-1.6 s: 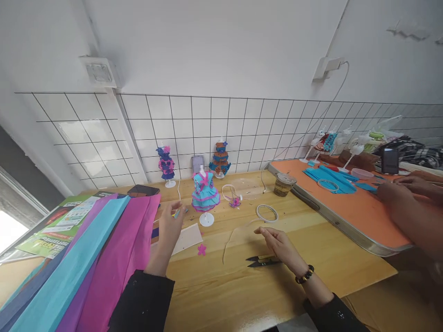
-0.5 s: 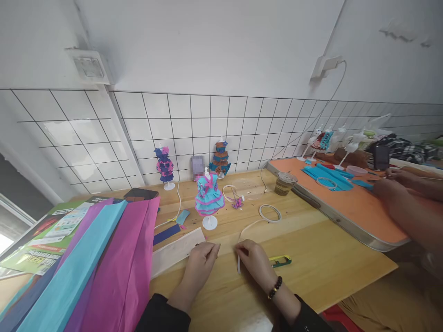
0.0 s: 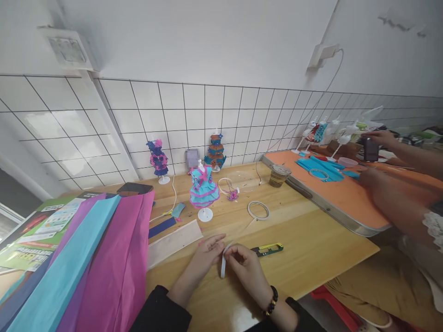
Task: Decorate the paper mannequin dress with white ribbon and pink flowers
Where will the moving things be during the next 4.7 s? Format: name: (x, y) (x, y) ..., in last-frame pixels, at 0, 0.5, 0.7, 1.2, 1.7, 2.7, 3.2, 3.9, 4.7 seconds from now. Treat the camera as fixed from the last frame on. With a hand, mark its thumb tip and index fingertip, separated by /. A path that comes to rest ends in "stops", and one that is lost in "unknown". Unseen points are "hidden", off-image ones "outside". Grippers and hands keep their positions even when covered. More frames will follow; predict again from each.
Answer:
black thread snips: (256, 252) (256, 252) (256, 252) hidden hidden hidden hidden (259, 253) (246, 250)
white tape strip: (224, 262) (222, 272) (223, 275) (222, 271) (220, 275) (221, 280) (219, 279) (220, 276) (222, 274)
left hand: (226, 244)/(227, 238) (234, 252)/(229, 237) (234, 250)/(229, 238) (234, 251)/(232, 240) (233, 256)/(235, 244) (236, 259)/(239, 249) (233, 253)/(238, 259) (229, 240)/(234, 245) (235, 254)/(234, 244)
right hand: (227, 254)/(225, 260) (226, 271)/(224, 280) (228, 274)/(224, 281) (239, 255)/(233, 254) (239, 258)/(235, 260) (236, 258)/(235, 263) (237, 256)/(234, 262) (264, 254)/(257, 248) (247, 253)/(241, 249)

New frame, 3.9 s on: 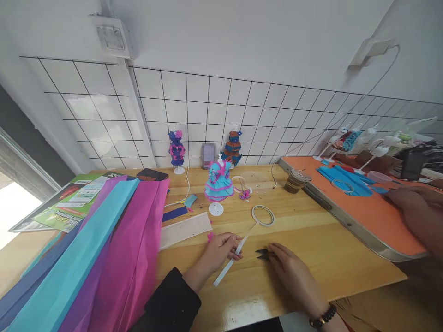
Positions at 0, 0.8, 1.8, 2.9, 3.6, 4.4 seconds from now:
black thread snips: (267, 255) (256, 248) (247, 248) (251, 251) (249, 252) (250, 256)
white tape strip: (227, 267) (229, 267) (228, 271) (231, 274) (232, 280) (233, 283)
left hand: (240, 236)/(243, 242) (245, 250)/(243, 241) (244, 255)/(244, 243) (239, 245)/(234, 225) (242, 248)/(237, 227) (236, 230)/(232, 217)
right hand: (273, 256)/(266, 249) (256, 252)/(250, 247) (251, 254)/(249, 249) (254, 257)/(253, 244) (250, 259)/(249, 241) (252, 263)/(251, 246)

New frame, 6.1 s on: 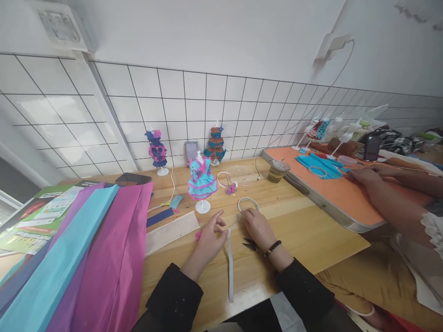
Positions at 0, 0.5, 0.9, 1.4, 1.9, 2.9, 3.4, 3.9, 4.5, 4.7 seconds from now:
white tape strip: (230, 267) (218, 261) (235, 258) (235, 251) (239, 257) (245, 270) (245, 272) (233, 277) (218, 264) (217, 263)
left hand: (225, 231)/(223, 212) (222, 228)/(221, 211) (221, 227)/(220, 213) (222, 227)/(220, 214) (224, 229)/(223, 215) (219, 220)/(211, 208) (217, 220)/(208, 205) (218, 221)/(209, 206) (222, 223)/(212, 205) (222, 223)/(213, 206)
right hand: (245, 219)/(240, 214) (247, 214)/(243, 210) (247, 214)/(243, 209) (251, 212)/(248, 205) (230, 232)/(229, 237) (233, 239)/(236, 248) (230, 247)/(229, 257) (234, 248)/(228, 242) (230, 231)/(227, 228) (228, 227)/(224, 230)

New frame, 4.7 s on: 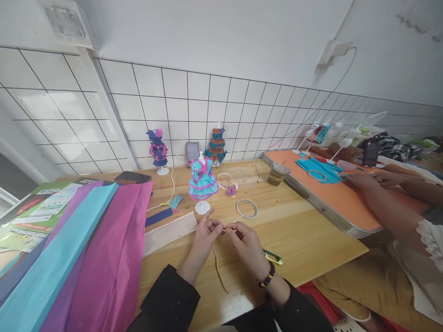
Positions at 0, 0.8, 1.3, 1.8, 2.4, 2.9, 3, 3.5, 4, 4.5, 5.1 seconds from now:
white tape strip: (216, 265) (213, 255) (212, 252) (215, 241) (216, 234) stops
left hand: (223, 225)/(214, 207) (202, 205)/(197, 202) (209, 180)/(207, 178) (205, 180)/(204, 177) (200, 182)/(199, 180) (201, 182)/(202, 177) (202, 182)/(203, 177) (204, 182)/(204, 177) (201, 180)/(202, 180) stops
right hand: (228, 229)/(224, 232) (238, 224)/(236, 232) (235, 213)/(229, 215) (223, 175)/(233, 161) (214, 174)/(224, 154) (210, 175)/(219, 157) (210, 176)/(219, 156) (209, 176)/(219, 157) (211, 175)/(218, 158) (213, 182)/(210, 184) (207, 180)/(203, 180)

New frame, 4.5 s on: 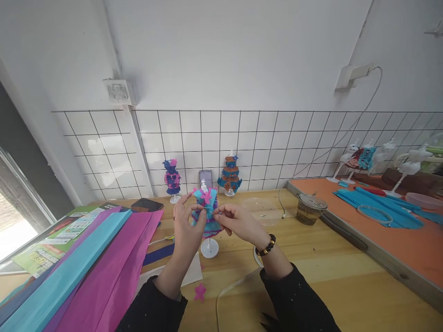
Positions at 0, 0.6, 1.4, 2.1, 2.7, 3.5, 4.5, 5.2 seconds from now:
left hand: (203, 210)/(204, 211) (204, 211)/(204, 211) (203, 216)/(189, 190) (209, 214)/(186, 190) (212, 218)/(188, 191) (212, 219)/(191, 191) (211, 217)/(187, 191) (209, 216)/(187, 191)
right hand: (216, 216)/(214, 218) (210, 213)/(206, 212) (213, 212)/(207, 212) (214, 210)/(212, 212) (215, 208)/(215, 213) (214, 210)/(219, 215) (214, 212)/(214, 209) (217, 212)/(223, 212)

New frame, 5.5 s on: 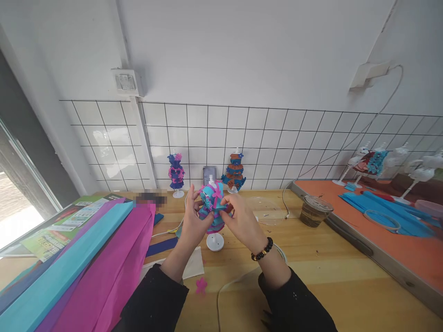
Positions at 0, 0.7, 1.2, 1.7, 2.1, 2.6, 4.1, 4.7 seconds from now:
right hand: (226, 212)/(222, 207) (224, 208)/(217, 209) (224, 208)/(215, 207) (222, 210)/(212, 210) (225, 210)/(217, 213) (227, 214)/(222, 214) (229, 213)/(225, 212) (234, 210)/(231, 203)

